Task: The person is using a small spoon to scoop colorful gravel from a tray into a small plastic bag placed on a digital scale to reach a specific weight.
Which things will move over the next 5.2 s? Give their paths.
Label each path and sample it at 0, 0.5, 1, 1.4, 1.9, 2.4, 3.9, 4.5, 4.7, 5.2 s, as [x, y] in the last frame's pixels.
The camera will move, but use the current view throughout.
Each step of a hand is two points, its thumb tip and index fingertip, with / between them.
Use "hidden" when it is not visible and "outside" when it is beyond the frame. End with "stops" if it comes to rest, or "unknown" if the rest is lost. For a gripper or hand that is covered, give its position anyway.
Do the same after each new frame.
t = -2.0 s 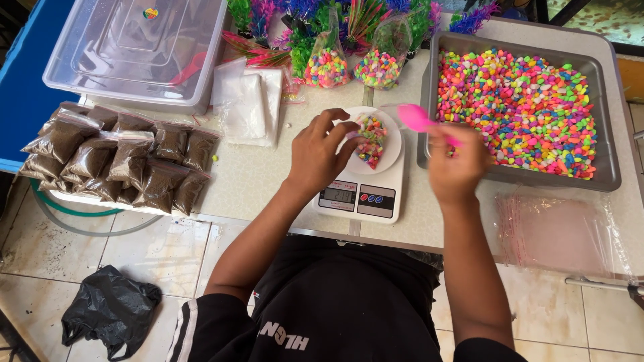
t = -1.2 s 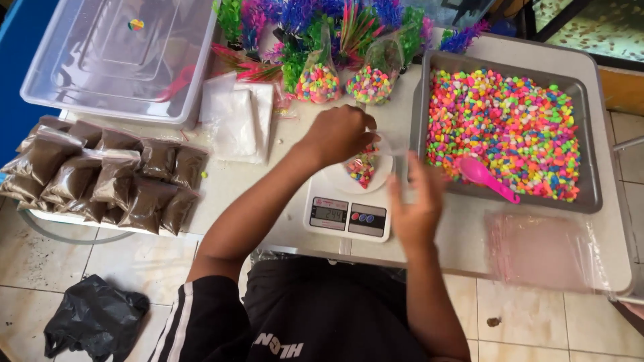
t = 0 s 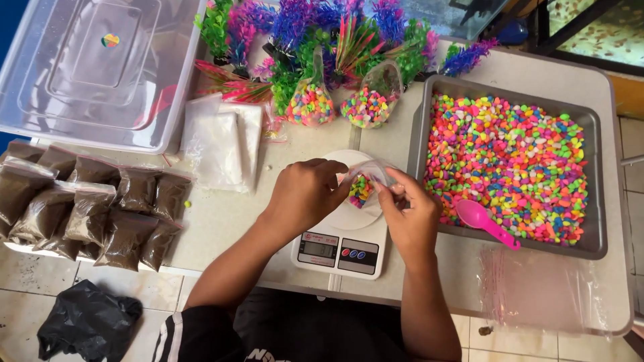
pink plastic spoon: [485, 222] [485, 222] [485, 222] [499, 223] [529, 223] [527, 230] [476, 190] [479, 201] [474, 217] [414, 248]
left hand: [347, 179]/[345, 172] [334, 177]/[343, 169] [341, 211]/[324, 172] [298, 192]/[285, 191] [282, 204]/[275, 213] [278, 200]/[270, 210] stops
right hand: [380, 187]/[387, 171] [400, 187]/[397, 177] [439, 214]/[444, 209] [509, 226]/[521, 221] [546, 222]/[545, 216] [526, 224]/[542, 216] [465, 177]/[475, 174] [480, 193]/[488, 189] [475, 205]/[484, 198] [421, 231]/[431, 216]

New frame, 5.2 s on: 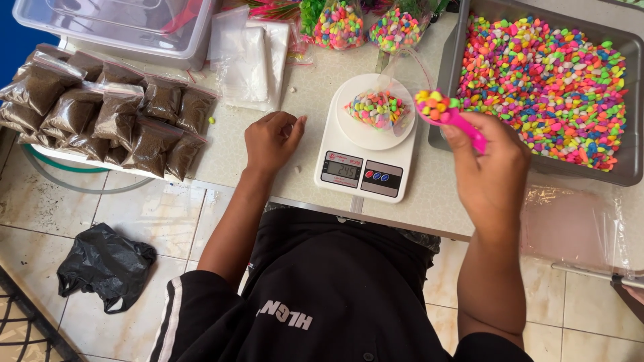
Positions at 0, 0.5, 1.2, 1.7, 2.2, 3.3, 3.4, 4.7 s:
pink plastic spoon: [448, 117] [428, 104] [472, 103] [519, 134] [506, 127] [504, 100] [507, 102] [424, 107]
right hand: [449, 126]/[460, 114] [418, 110]/[439, 103] [463, 108]/[484, 98] [517, 132]/[529, 133] [504, 121]/[516, 125] [502, 99]/[511, 102] [505, 101]/[514, 104] [420, 114]/[432, 105]

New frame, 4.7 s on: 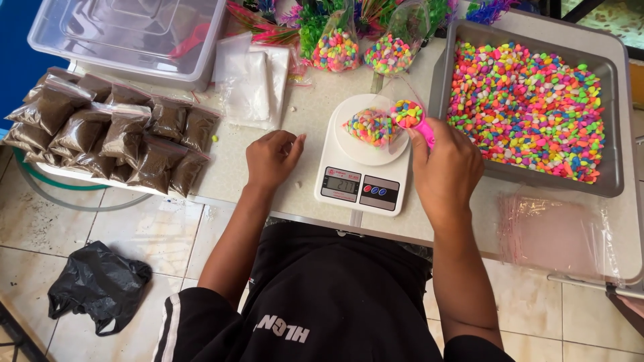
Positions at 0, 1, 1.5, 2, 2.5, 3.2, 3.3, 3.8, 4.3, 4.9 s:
pink plastic spoon: [418, 124] [494, 184] [457, 245] [445, 285] [441, 208] [554, 147] [538, 148] [506, 139] [492, 129] [496, 119]
right hand: [415, 130]/[425, 121] [489, 190]/[510, 183] [450, 250]/[467, 247] [442, 288]/[452, 278] [436, 223]/[452, 211] [554, 146]/[570, 146] [539, 149]/[551, 146] [497, 136]/[508, 138] [496, 128]/[500, 135] [493, 117]/[500, 121]

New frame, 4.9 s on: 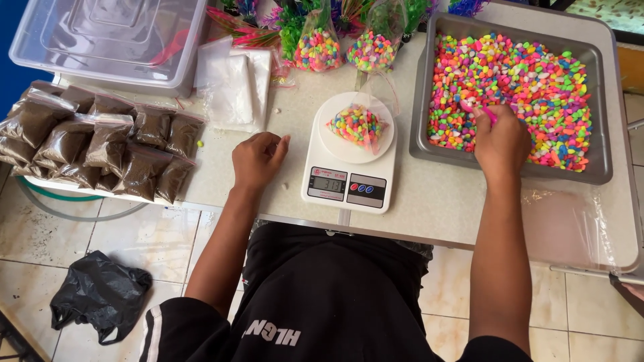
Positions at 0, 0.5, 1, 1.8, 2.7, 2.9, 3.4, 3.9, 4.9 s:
pink plastic spoon: [481, 111] [484, 125] [461, 127] [399, 123] [407, 118] [489, 121] [481, 136] [476, 129] [470, 122]
right hand: [478, 109]/[486, 113] [483, 128]/[492, 127] [460, 135]/[469, 125] [394, 129]/[408, 126] [406, 127]/[417, 117] [488, 127]/[498, 121] [480, 132]/[495, 147] [470, 125]/[481, 127] [466, 118]/[474, 116]

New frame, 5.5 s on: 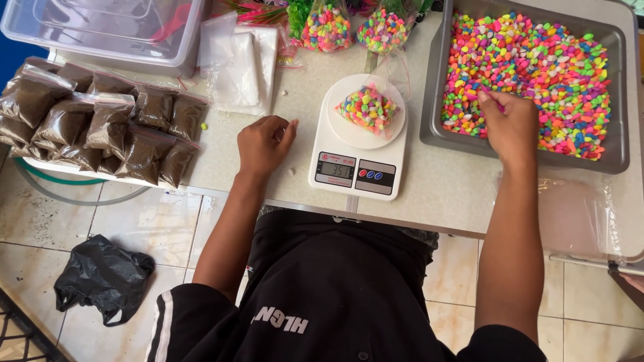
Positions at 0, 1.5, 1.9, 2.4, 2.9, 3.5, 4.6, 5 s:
pink plastic spoon: [488, 99] [413, 111] [409, 105] [405, 105] [406, 99] [522, 125] [490, 112] [496, 107]
right hand: [480, 94]/[483, 90] [416, 120]/[417, 114] [410, 112]/[420, 103] [402, 113]/[412, 98] [409, 111]/[416, 100] [516, 130]/[531, 121] [485, 110]/[493, 107] [494, 108]/[502, 102]

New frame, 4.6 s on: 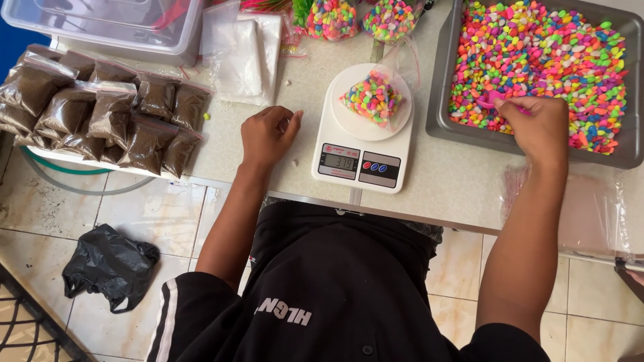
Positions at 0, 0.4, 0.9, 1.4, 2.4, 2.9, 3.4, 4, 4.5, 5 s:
pink plastic spoon: [500, 103] [506, 98] [472, 99] [426, 97] [527, 88] [536, 113] [510, 107] [501, 97] [501, 97] [496, 97]
right hand: [494, 101]/[503, 98] [504, 99]/[513, 93] [471, 103]/[481, 88] [426, 108]/[430, 91] [519, 93]/[544, 81] [530, 119]/[552, 107] [516, 100]/[522, 99] [508, 90]/[513, 87] [507, 91]/[508, 95] [511, 91]/[517, 104]

